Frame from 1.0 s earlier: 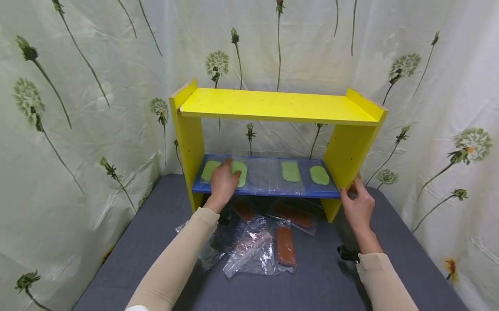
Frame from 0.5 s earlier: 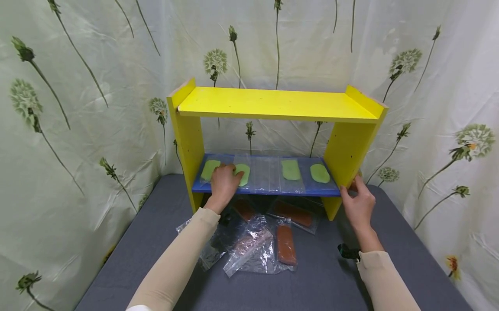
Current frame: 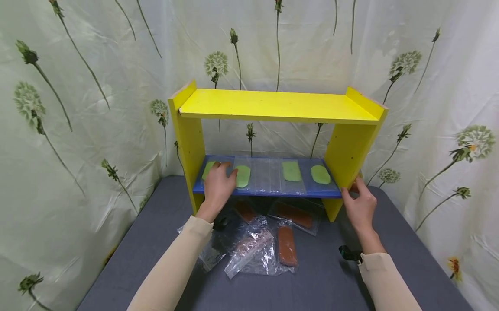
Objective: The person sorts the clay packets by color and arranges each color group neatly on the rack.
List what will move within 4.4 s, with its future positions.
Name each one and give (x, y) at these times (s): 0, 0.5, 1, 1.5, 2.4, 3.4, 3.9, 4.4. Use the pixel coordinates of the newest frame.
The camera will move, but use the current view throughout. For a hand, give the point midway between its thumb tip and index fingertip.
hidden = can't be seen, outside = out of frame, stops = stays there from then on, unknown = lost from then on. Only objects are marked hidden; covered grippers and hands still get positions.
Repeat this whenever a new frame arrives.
brown clay packet in clear bag: (287, 247) (287, 247) (287, 247) (287, 247) (286, 244) (288, 234) (292, 221) (299, 208)
left hand: (232, 168) (217, 167) (197, 171) (184, 173) (190, 176) stops
right hand: (345, 182) (353, 179) (336, 192) (298, 223) (284, 242) (286, 233) (291, 223) (297, 212)

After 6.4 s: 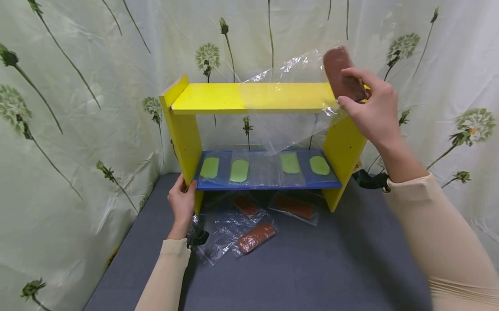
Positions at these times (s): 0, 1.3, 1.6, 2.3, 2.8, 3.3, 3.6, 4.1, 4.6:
brown clay packet in clear bag: (343, 75) (341, 89) stops
right hand: (339, 82) (336, 88) (337, 87) (346, 87) (339, 109) (313, 150) (298, 172) (275, 198) (256, 220)

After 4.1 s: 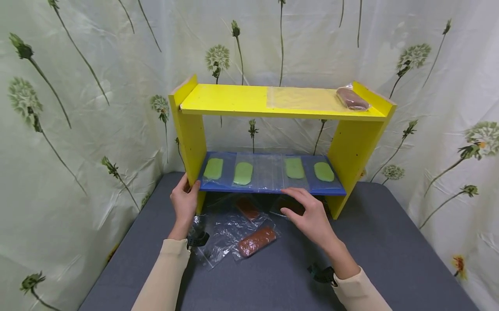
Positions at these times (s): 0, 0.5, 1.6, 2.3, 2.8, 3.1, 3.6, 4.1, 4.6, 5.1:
brown clay packet in clear bag: (257, 242) (257, 242) (256, 246) (253, 240) (253, 237) (253, 239) (258, 224) (264, 208) (269, 191) (273, 171)
right hand: (279, 202) (259, 223) (256, 245) (255, 241) (255, 235) (256, 235) (264, 224) (272, 210) (279, 194) (283, 176)

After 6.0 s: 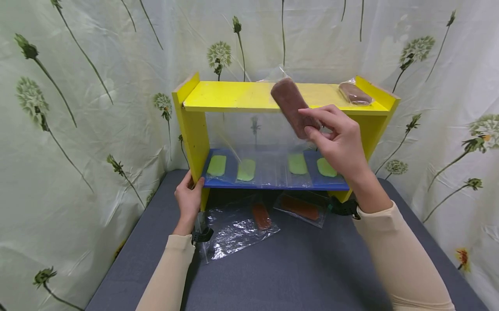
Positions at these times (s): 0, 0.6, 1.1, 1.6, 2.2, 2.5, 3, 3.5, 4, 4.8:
brown clay packet in clear bag: (294, 108) (311, 75) (320, 70) (318, 82) (314, 91) stops
right hand: (303, 121) (315, 87) (319, 74) (316, 82) (314, 87) (315, 87) (318, 86) (330, 88) (343, 106) (355, 146)

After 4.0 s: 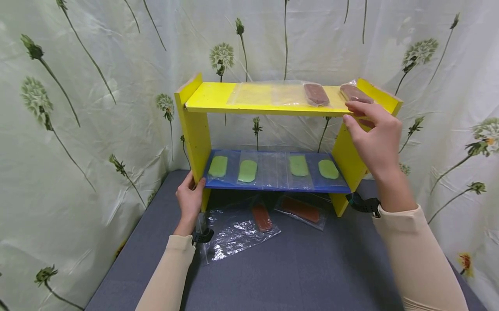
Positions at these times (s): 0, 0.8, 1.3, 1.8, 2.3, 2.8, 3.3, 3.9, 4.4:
left hand: (197, 172) (197, 173) (197, 173) (197, 172) (198, 173) (197, 173) (196, 171) (199, 182) (237, 202)
right hand: (345, 108) (357, 148) (370, 162) (367, 170) (353, 178) (351, 182) stops

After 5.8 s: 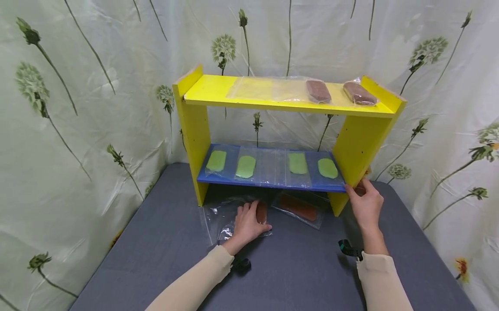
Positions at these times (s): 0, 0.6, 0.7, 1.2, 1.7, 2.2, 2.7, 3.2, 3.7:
brown clay packet in clear bag: (260, 213) (260, 213) (258, 212) (257, 210) (259, 211) (263, 202) (256, 172) (245, 142) (243, 102)
left hand: (263, 214) (259, 215) (257, 212) (255, 212) (255, 213) (260, 204) (252, 172) (241, 142) (238, 101)

